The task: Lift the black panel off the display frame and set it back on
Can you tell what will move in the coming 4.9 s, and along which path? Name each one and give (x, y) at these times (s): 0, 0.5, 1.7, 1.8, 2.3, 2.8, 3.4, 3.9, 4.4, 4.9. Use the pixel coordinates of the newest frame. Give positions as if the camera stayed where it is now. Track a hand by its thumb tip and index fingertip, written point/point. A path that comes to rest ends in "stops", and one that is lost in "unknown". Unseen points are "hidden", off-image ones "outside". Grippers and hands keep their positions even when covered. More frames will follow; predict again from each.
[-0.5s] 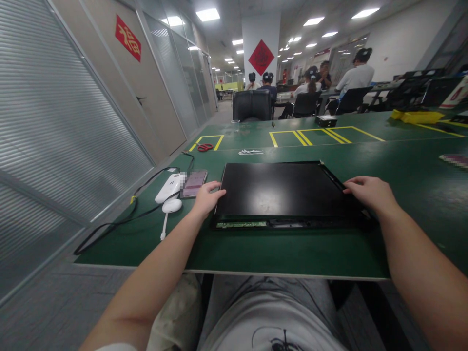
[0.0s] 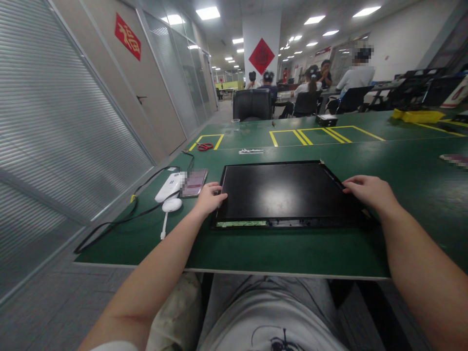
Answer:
left hand: (228, 195)/(224, 192) (230, 194)/(228, 183) (241, 219)/(244, 207) (241, 220)/(244, 207) (233, 220)/(240, 210) (232, 218)/(240, 214) (225, 196)/(226, 188) (219, 197)/(222, 195) (220, 195)/(224, 188) (222, 193)/(223, 183)

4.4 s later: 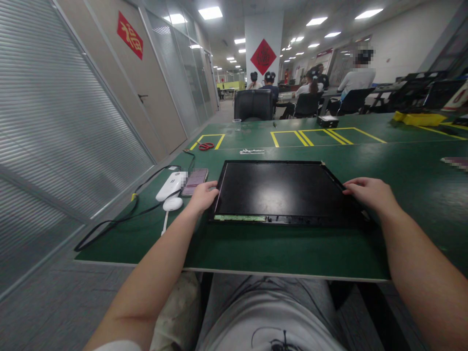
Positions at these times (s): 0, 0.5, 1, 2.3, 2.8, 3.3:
black flat panel: (282, 188) (283, 188) (284, 186) (283, 183) (286, 178) (290, 171)
left hand: (220, 194)/(225, 187) (223, 192)/(223, 183) (227, 184)/(223, 178) (229, 189)/(229, 174) (229, 189)/(227, 165) (222, 184)/(221, 164)

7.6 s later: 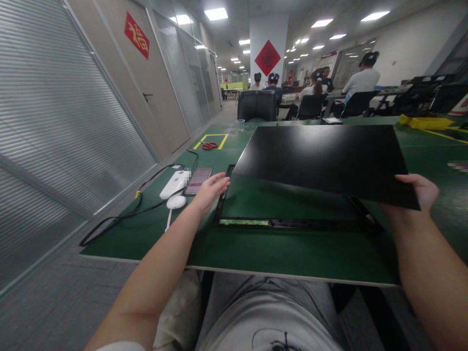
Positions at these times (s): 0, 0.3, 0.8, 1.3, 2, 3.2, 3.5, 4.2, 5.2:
black flat panel: (327, 159) (313, 162) (297, 158) (293, 169) (291, 176) (289, 180) (290, 181) (289, 182) (287, 190)
left hand: (228, 179)/(225, 175) (227, 180)/(226, 174) (226, 183)/(219, 172) (230, 189)/(220, 182) (233, 196)/(226, 182) (233, 199)/(227, 184) (234, 198)/(228, 184) (232, 197)/(230, 185) (234, 201)/(229, 192)
right hand: (393, 177)/(394, 167) (384, 178)/(382, 166) (357, 182)/(358, 168) (351, 187)/(350, 175) (347, 187)/(346, 180) (341, 190)/(342, 179) (340, 190)/(342, 177) (339, 190)/(341, 176) (337, 197)/(337, 185)

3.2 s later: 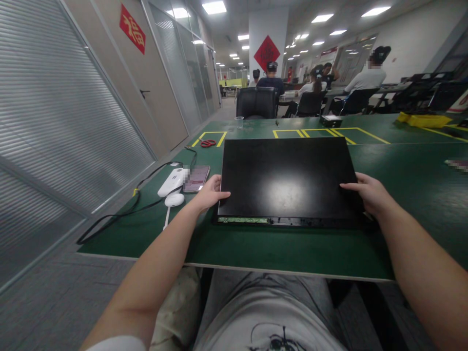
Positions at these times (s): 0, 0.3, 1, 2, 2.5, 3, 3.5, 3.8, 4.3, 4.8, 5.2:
black flat panel: (288, 177) (288, 179) (288, 180) (286, 187) stops
left hand: (232, 196)/(226, 181) (232, 196)/(227, 182) (231, 195)/(228, 182) (232, 199)/(227, 190) (232, 198)/(227, 190) (232, 198)/(228, 188) (232, 198)/(229, 188) (232, 198)/(229, 188) (237, 201)/(236, 187) (241, 206)/(241, 192) (244, 211)/(242, 191)

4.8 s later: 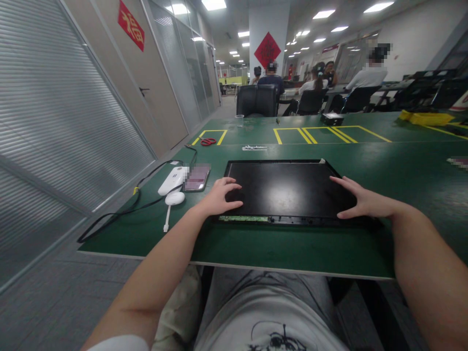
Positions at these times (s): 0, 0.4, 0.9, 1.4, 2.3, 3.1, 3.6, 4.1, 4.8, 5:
left hand: (241, 204)/(241, 190) (245, 210)/(243, 189) (244, 212)/(243, 190) (243, 204)/(241, 188) (220, 192)/(226, 187) (225, 185)/(223, 176) (229, 180)/(219, 172) (230, 177)/(229, 174) stops
right hand: (336, 213)/(330, 178) (338, 215)/(328, 178) (337, 214)/(327, 177) (333, 201)/(329, 177) (348, 188)/(345, 185) (345, 188)/(342, 185) (343, 189)/(340, 185) stops

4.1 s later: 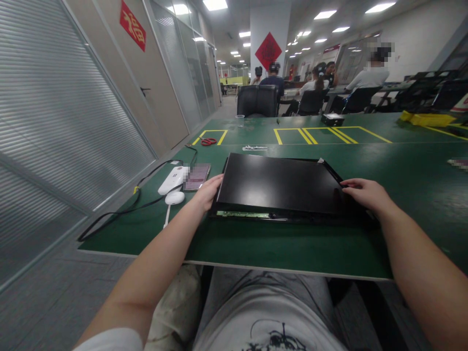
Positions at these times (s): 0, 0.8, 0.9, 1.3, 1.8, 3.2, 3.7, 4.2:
black flat panel: (283, 182) (282, 181) (282, 181) (283, 181) (285, 175) (360, 157) hidden hidden
left hand: (230, 177)/(229, 174) (232, 180)/(231, 172) (232, 180)/(231, 173) (232, 182)/(232, 172) (231, 180)/(230, 165) (231, 186)/(228, 176) (233, 189)/(229, 179) (232, 189)/(231, 181)
right hand: (343, 189)/(340, 186) (341, 190)/(339, 187) (341, 190)/(339, 186) (341, 190)/(339, 186) (343, 182)/(343, 183) (389, 171)/(400, 166) unknown

